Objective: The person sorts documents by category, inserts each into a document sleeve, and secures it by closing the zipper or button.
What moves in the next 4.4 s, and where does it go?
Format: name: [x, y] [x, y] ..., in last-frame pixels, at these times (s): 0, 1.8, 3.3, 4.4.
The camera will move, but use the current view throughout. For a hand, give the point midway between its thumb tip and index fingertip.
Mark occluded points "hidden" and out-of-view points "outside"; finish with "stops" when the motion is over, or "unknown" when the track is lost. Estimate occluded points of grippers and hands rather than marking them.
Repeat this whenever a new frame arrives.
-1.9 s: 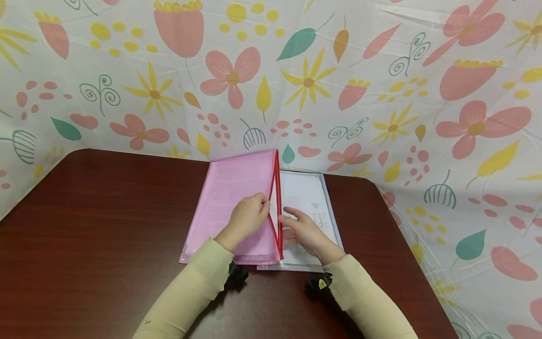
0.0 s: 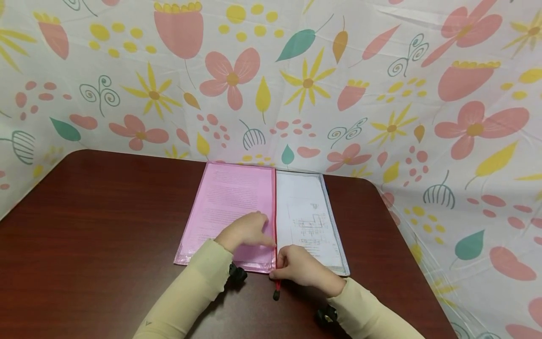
right hand: [284, 274] [291, 271] [290, 263] [291, 253]

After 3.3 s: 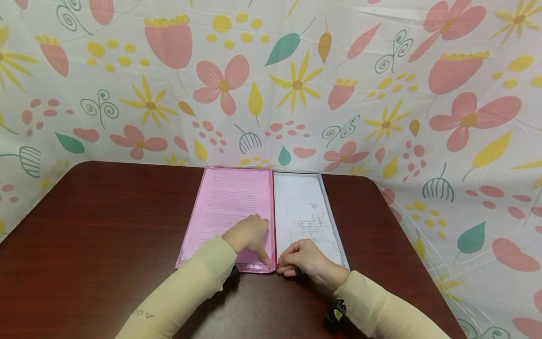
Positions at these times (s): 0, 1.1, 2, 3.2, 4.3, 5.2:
right hand: [287, 262] [288, 253] [288, 249] [290, 254] [287, 242] [286, 236]

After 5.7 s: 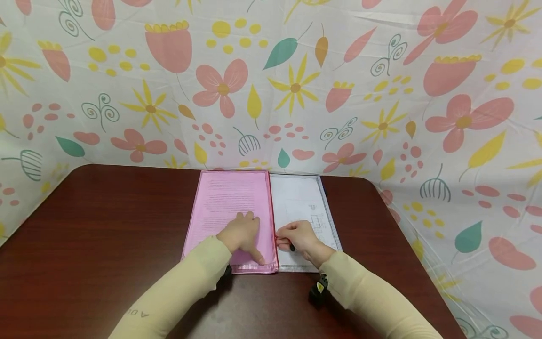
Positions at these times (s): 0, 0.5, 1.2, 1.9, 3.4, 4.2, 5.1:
right hand: [285, 234] [285, 229] [284, 223] [283, 214] [281, 206] [280, 202] [282, 214]

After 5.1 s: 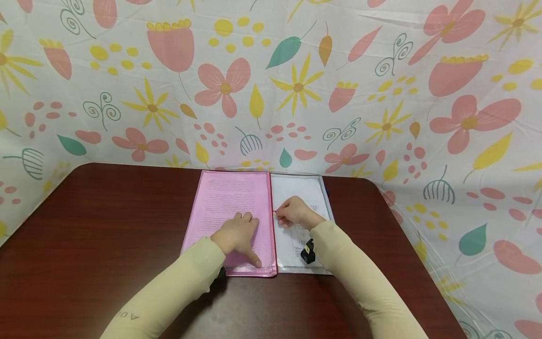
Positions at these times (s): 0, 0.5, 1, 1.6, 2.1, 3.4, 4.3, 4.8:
right hand: [284, 215] [283, 209] [282, 208] [281, 206] [279, 204] [278, 196] [278, 192] [277, 187]

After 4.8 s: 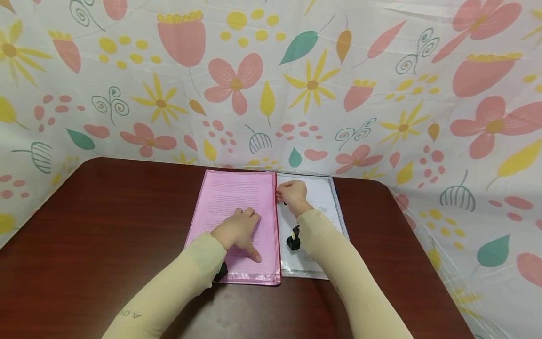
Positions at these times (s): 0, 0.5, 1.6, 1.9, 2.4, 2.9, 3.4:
right hand: [286, 187] [286, 183] [285, 170] [284, 166] [283, 157] [288, 179] [304, 196]

